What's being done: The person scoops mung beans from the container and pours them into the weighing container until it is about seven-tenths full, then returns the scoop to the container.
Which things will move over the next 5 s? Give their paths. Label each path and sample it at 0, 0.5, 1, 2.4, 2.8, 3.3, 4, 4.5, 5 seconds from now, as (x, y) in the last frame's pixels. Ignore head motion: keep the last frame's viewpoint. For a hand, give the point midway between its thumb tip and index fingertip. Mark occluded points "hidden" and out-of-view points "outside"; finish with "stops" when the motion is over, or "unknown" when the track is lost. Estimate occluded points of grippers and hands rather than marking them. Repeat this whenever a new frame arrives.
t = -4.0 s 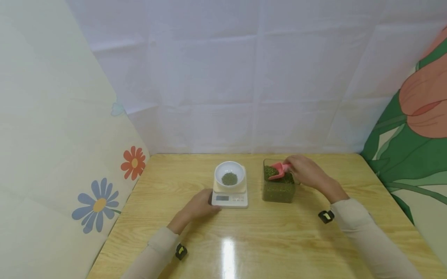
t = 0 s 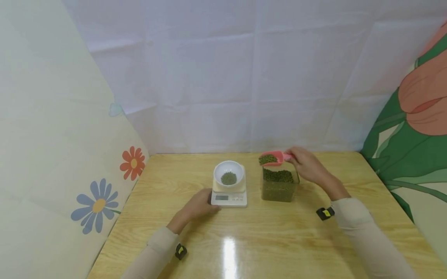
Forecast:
pink plastic scoop: (275, 158) (266, 157) (258, 155) (247, 159) (246, 160) stops
right hand: (287, 158) (279, 157) (271, 154) (259, 158) (257, 159) stops

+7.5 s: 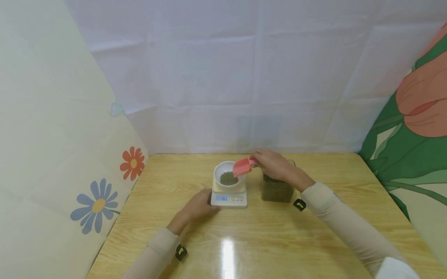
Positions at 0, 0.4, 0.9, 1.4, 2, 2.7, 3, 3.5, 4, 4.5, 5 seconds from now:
pink plastic scoop: (244, 167) (245, 167) (246, 167) (251, 165) (257, 164) (266, 161) (271, 161) (278, 162) (283, 165) (285, 168) (283, 170)
right hand: (253, 165) (254, 166) (256, 165) (261, 164) (268, 162) (279, 160) (284, 160) (293, 160) (297, 164) (297, 166) (294, 169)

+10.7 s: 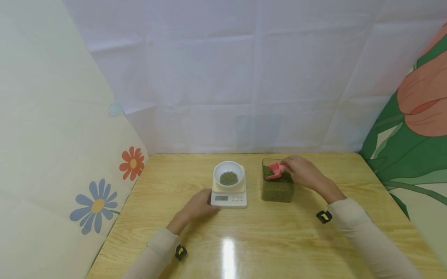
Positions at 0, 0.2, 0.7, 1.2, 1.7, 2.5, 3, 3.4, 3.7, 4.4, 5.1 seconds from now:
pink plastic scoop: (276, 170) (276, 170) (276, 169) (276, 168) (277, 168) (278, 166) (279, 165) (280, 164) (280, 162) (279, 160) (276, 156)
right hand: (284, 169) (285, 168) (287, 167) (290, 167) (290, 167) (292, 166) (292, 166) (293, 164) (294, 163) (293, 161) (289, 156)

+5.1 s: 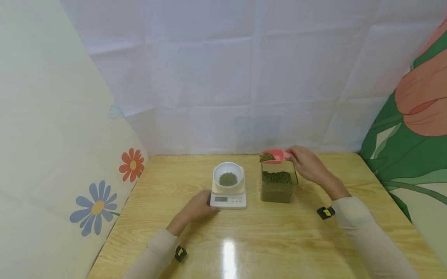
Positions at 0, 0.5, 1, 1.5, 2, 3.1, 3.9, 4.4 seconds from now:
pink plastic scoop: (275, 156) (271, 155) (267, 154) (261, 153) (257, 155) (248, 159) (244, 161) (243, 162)
right hand: (288, 156) (284, 155) (279, 154) (274, 154) (270, 155) (260, 159) (255, 161) (254, 162)

